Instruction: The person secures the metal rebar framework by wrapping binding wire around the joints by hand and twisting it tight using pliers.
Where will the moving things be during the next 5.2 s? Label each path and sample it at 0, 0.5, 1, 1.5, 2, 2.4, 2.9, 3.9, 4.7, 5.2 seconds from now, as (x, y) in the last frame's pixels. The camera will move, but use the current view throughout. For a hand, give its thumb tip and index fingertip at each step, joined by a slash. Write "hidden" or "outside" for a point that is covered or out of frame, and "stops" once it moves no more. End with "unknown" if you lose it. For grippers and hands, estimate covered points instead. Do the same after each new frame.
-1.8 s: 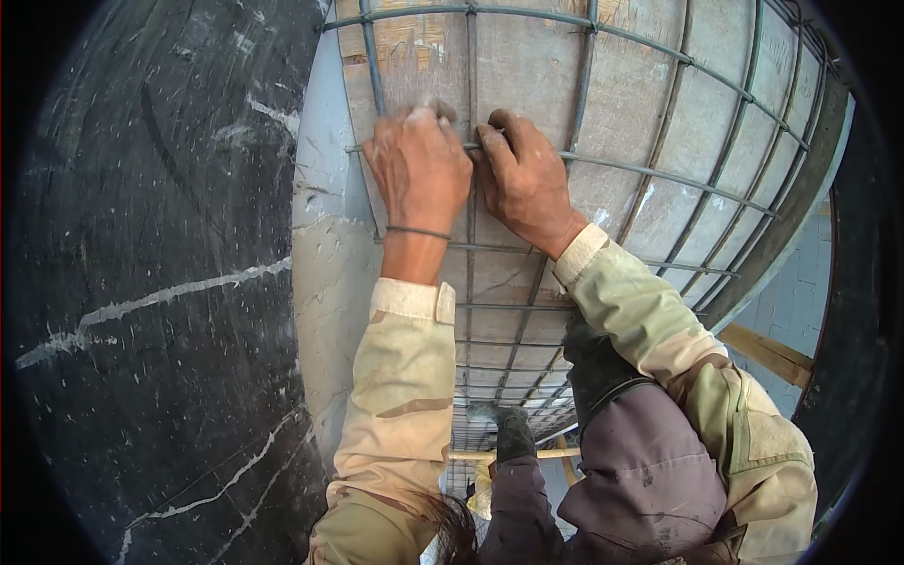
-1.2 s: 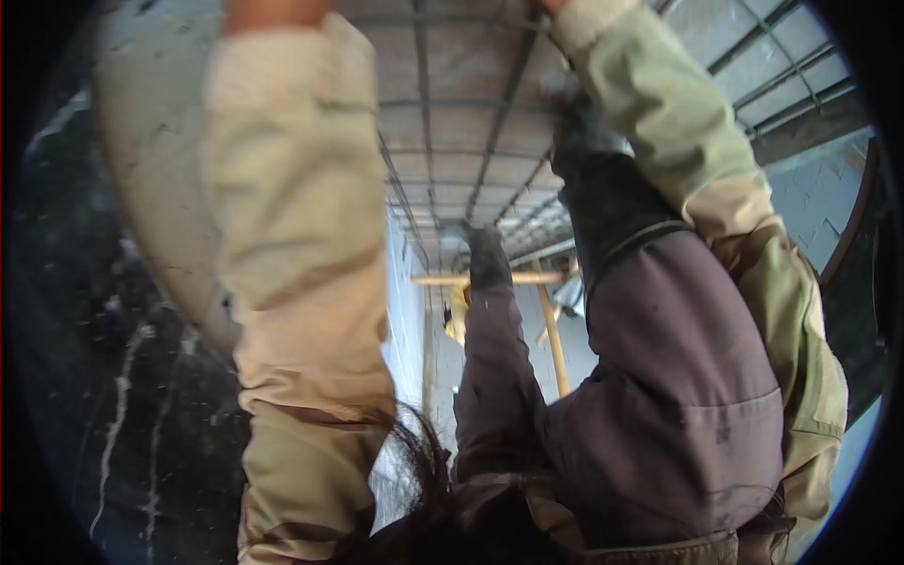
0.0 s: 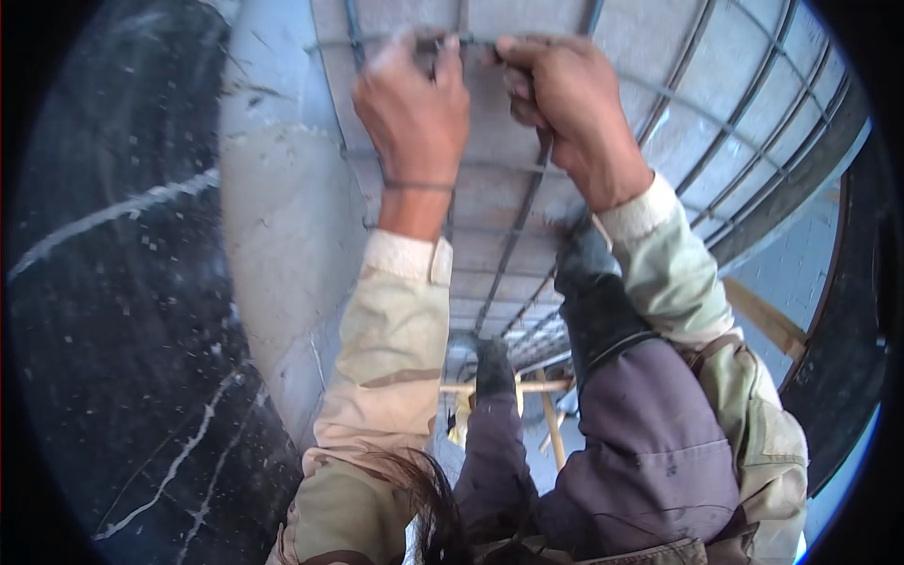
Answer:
steel end-cutting pliers: hidden hidden hidden hidden hidden hidden hidden (470, 156) (482, 153) (492, 173)
thin binding wire: (473, 49) (385, 174) (415, 48) (398, 76) (337, 131) (169, 13) (188, 15) (453, 83) (465, 71) hidden
left hand: (454, 41)/(435, 45) (467, 54)/(452, 54) (432, 25)/(451, 46) (446, 50)/(444, 55) (481, 96)/(473, 73) (471, 59)/(473, 54) (479, 32)/(486, 72) (473, 137)/(462, 114) (454, 120)/(475, 132) (476, 36)/(496, 71)
right hand: (505, 53)/(494, 64) (398, 58)/(395, 71) (480, 48)/(498, 41) (485, 56)/(492, 39) (742, 174)/(757, 134) unknown

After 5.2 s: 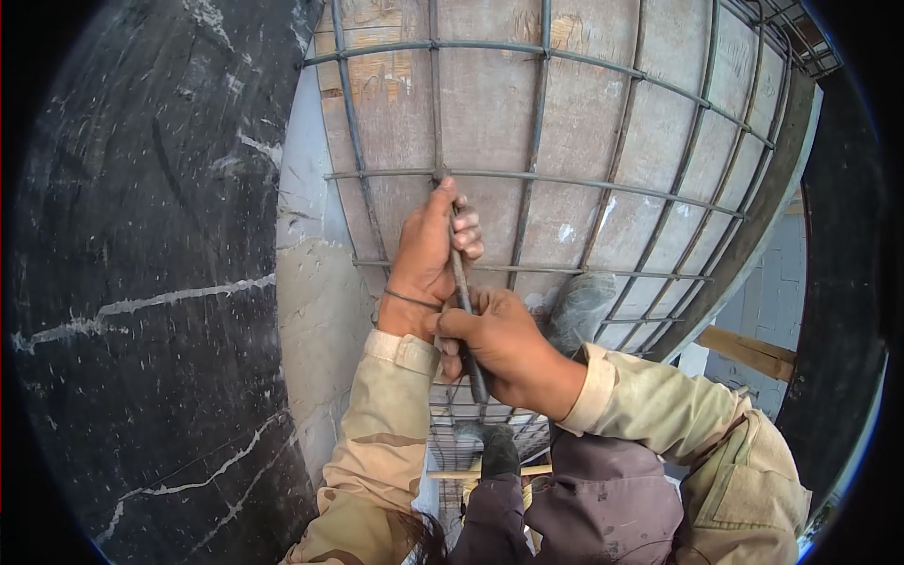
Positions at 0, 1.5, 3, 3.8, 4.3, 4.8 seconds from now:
steel end-cutting pliers: (460, 280) (489, 269) (454, 283) (456, 278) stops
thin binding wire: hidden (97, 177) (42, 200) hidden hidden hidden
left hand: (446, 176)/(462, 201) (452, 195)/(480, 217) (428, 198)/(444, 229) (447, 213)/(451, 235) (462, 203)/(463, 228) (436, 202)/(458, 216)
right hand: (436, 310)/(436, 320) (488, 334)/(488, 350) (451, 352)/(434, 386) (442, 341)/(435, 369) (430, 344)/(447, 372) (426, 351)/(431, 381)

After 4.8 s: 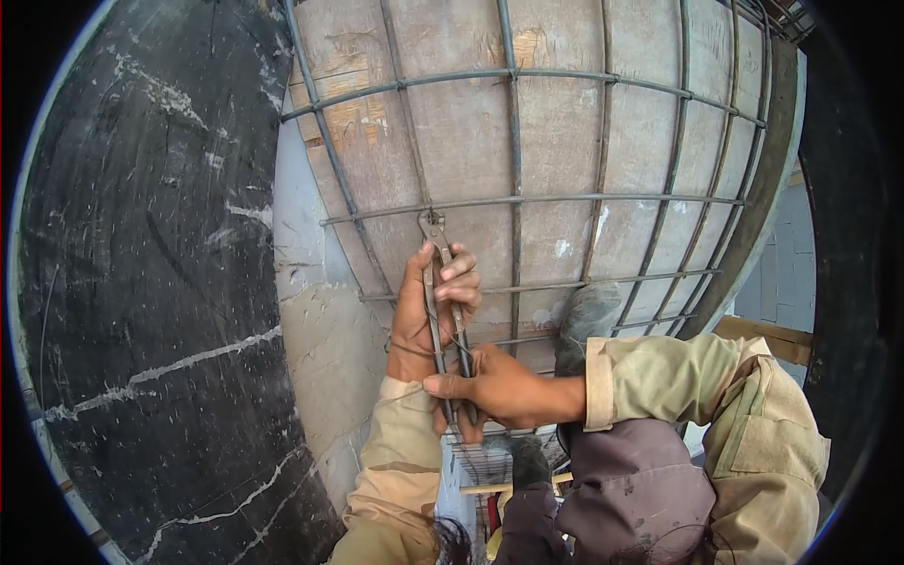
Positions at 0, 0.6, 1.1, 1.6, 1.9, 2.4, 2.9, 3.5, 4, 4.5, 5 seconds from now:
steel end-cutting pliers: (446, 308) (464, 311) (449, 315) (458, 310) (453, 336) (488, 298) (478, 308) (443, 293) (398, 272) (389, 307) (471, 311)
left hand: (425, 239)/(446, 251) (447, 247)/(449, 265) (421, 239)/(450, 269) (452, 247)/(465, 272) (431, 286)/(445, 306) (466, 263)/(491, 235) (460, 262)/(476, 242) (438, 250)/(441, 245) (381, 246)/(379, 245) (383, 282)/(377, 272) (465, 286)/(486, 275)
right hand: (427, 383)/(435, 410) (464, 378)/(457, 409) (441, 394)/(452, 413) (449, 392)/(480, 407) (516, 365)/(541, 378) (539, 324)/(511, 353) (525, 347)/(511, 340) (511, 368)/(506, 349) (489, 382)/(495, 389) (558, 391)/(570, 393) (528, 374)/(520, 360)

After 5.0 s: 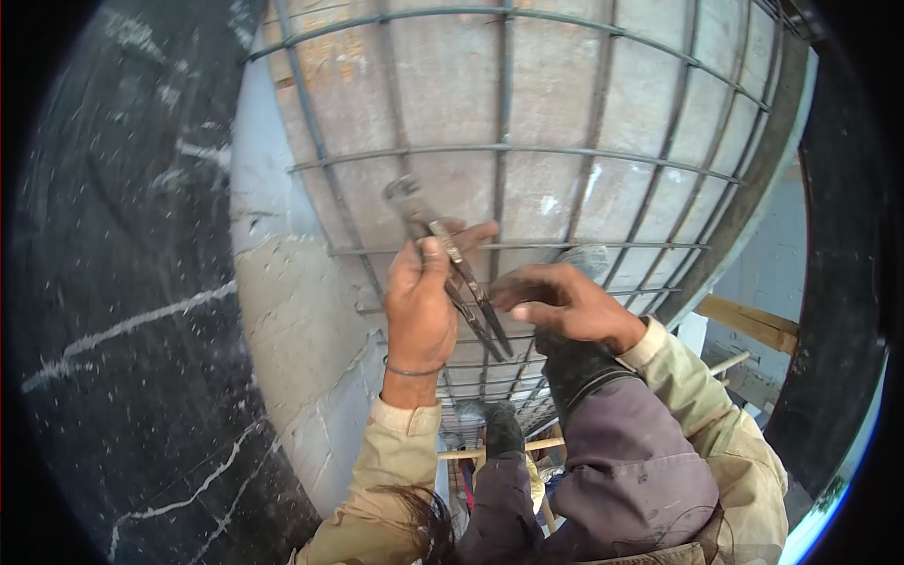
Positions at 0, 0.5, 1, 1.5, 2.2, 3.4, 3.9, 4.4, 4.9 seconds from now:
steel end-cutting pliers: (449, 266) (508, 251) (679, 57) (605, 7) (614, 14) stops
thin binding wire: hidden hidden hidden (481, 235) (468, 219) (615, 171) (613, 178) (600, 248) (579, 138)
left hand: (444, 236)/(467, 226) (438, 220)/(479, 193) (435, 230)/(451, 217) (488, 250)/(491, 225) (488, 238)/(494, 230) (574, 198)/(561, 182) (589, 187)/(569, 169) (531, 227)/(558, 205) (608, 147)/(620, 139)
right hand: (509, 339)/(501, 323) (526, 303)/(508, 319) (678, 122)/(699, 94) (664, 8)/outside (638, 70)/(660, 45) (647, 207)/(645, 202) (645, 212)/(641, 199) (591, 327)/(582, 312) (625, 227)/(629, 206)

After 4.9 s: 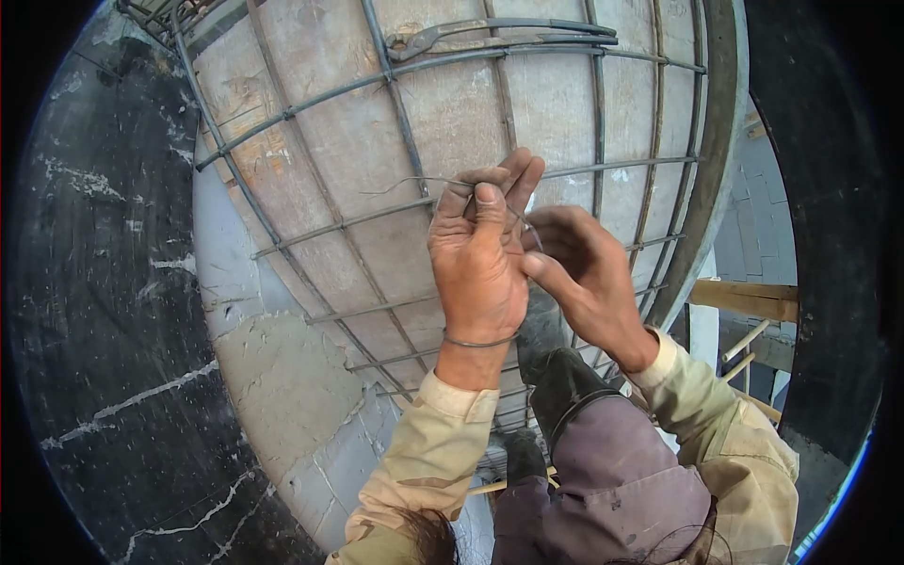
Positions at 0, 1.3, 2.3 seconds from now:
thin binding wire: (459, 184) (567, 207) (516, 193)
left hand: (484, 186)/(498, 172) (541, 231)/(527, 215) (486, 210)/(480, 200)
right hand: (535, 256)/(538, 232) (599, 243)/(596, 235) (553, 207)/(551, 200)

